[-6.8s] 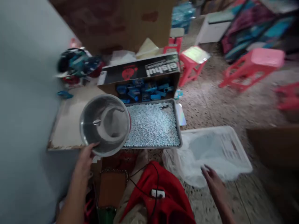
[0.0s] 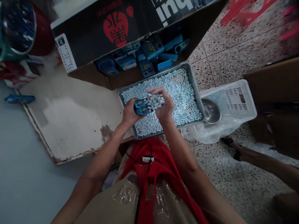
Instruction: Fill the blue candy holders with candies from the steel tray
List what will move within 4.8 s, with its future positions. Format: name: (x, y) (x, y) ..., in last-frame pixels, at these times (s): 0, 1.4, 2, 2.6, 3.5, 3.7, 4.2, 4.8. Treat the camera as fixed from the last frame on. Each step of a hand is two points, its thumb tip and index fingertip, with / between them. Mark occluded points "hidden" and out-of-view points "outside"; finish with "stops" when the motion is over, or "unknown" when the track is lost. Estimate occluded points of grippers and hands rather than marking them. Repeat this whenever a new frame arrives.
blue candy holder: (141, 104) (138, 103) (143, 99) (151, 99) (132, 100) (135, 105) (143, 102) (147, 102)
blue candy holder: (143, 111) (140, 109) (145, 106) (153, 106) (135, 108) (137, 111) (145, 108) (148, 109)
left hand: (149, 116)/(141, 103) (139, 112)/(137, 100) (150, 107)/(142, 94) (156, 115)/(146, 97) (139, 112)/(129, 98) (137, 113)/(134, 101) (141, 109)/(142, 102) (150, 112)/(147, 98)
right hand: (162, 90)/(154, 96) (157, 87)/(153, 93) (163, 86)/(152, 94) (149, 114)/(151, 94) (172, 92)/(172, 87) (171, 96)/(177, 90) (162, 91)/(155, 94) (175, 85)/(157, 89)

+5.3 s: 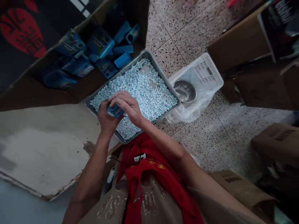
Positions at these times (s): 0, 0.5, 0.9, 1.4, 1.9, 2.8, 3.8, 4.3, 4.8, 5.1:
blue candy holder: (114, 108) (109, 108) (109, 109) (112, 108) (124, 106) (95, 116) (62, 132) (39, 130) stops
blue candy holder: (117, 113) (114, 115) (114, 116) (117, 115) (130, 113) (105, 121) (74, 130) (53, 125) stops
blue candy holder: hidden hidden hidden hidden hidden hidden hidden (122, 65) (139, 77) (141, 90)
blue candy holder: hidden hidden hidden hidden hidden hidden hidden hidden (104, 46) (110, 84)
left hand: (125, 113)/(113, 103) (117, 116)/(108, 104) (113, 118)/(108, 108) (119, 116)/(113, 102) (133, 116)/(124, 103) (110, 124)/(93, 113) (80, 128)/(61, 132) (71, 119)/(52, 124) (109, 59)/(102, 39) (119, 89)/(111, 78)
right hand: (114, 100)/(109, 109) (151, 103)/(153, 99) (137, 98)/(134, 98) (121, 100)/(113, 106) (147, 97)/(141, 98) (137, 92)/(138, 96) (127, 102)/(128, 101) (127, 67)/(121, 59) (140, 86)/(143, 81) (144, 99)/(144, 96)

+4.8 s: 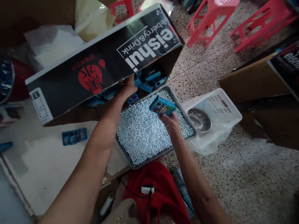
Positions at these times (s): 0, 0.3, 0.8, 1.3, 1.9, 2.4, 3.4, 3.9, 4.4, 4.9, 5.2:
blue candy holder: (163, 106) (163, 118) (166, 133) (165, 134) (162, 127) (145, 145) (136, 141) (142, 141) (146, 138) (145, 140) (130, 145)
blue candy holder: (137, 81) (138, 111) (147, 136) (163, 152) (134, 139) (137, 139) (133, 135) (140, 135) (144, 131) (142, 133) (126, 138)
left hand: (138, 90)/(137, 76) (145, 116)/(139, 106) (151, 134)/(145, 133) (168, 163)/(155, 130) (137, 140)/(128, 136) (148, 143)/(134, 137) (142, 143)/(129, 134) (147, 142)/(137, 131) (152, 140)/(142, 128) (150, 142)/(139, 130) (138, 149)/(122, 136)
right hand: (163, 115)/(165, 110) (166, 128)/(165, 123) (172, 140)/(167, 137) (168, 136)/(162, 137) (162, 137)/(160, 136) (145, 156)/(145, 152) (153, 119)/(149, 121) (162, 123)/(154, 124) (170, 124)/(155, 125) (156, 130)/(149, 130) (129, 116)/(130, 111)

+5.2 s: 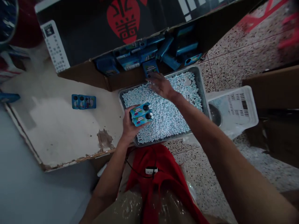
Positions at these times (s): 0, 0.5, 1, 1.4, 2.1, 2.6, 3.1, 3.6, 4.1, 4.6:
blue candy holder: (143, 119) (147, 118) (159, 117) (161, 116) (145, 117) (144, 115) (157, 116) (150, 121) (119, 122) (134, 115)
blue candy holder: (140, 111) (145, 111) (156, 109) (158, 109) (142, 109) (142, 108) (155, 108) (148, 112) (115, 114) (132, 108)
left hand: (151, 125)/(136, 108) (154, 124)/(140, 107) (164, 119)/(154, 104) (168, 117)/(155, 103) (150, 119)/(136, 106) (149, 118)/(139, 105) (164, 121)/(154, 105) (156, 129)/(143, 110) (126, 125)/(110, 112) (140, 120)/(128, 105)
right hand: (147, 88)/(147, 84) (151, 106)/(153, 99) (195, 88)/(179, 98) (197, 98)/(177, 107) (157, 110)/(170, 103) (180, 97)/(165, 103) (198, 103)/(174, 99) (178, 99)/(181, 96) (172, 94)/(175, 90) (157, 100)/(160, 102)

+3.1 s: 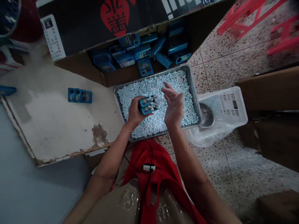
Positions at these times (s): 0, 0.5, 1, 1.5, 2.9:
blue candy holder: (148, 110) (141, 113) (112, 114) (127, 109) (126, 103)
blue candy holder: (146, 102) (140, 105) (108, 107) (125, 101) (124, 96)
left hand: (154, 114)/(145, 98) (147, 121)/(135, 103) (119, 117)/(104, 105) (133, 113)/(121, 99) (129, 105)/(120, 93)
right hand: (181, 93)/(161, 91) (169, 94)/(172, 93) (163, 90)/(167, 86) (149, 96)/(153, 98) (148, 75)/(150, 73)

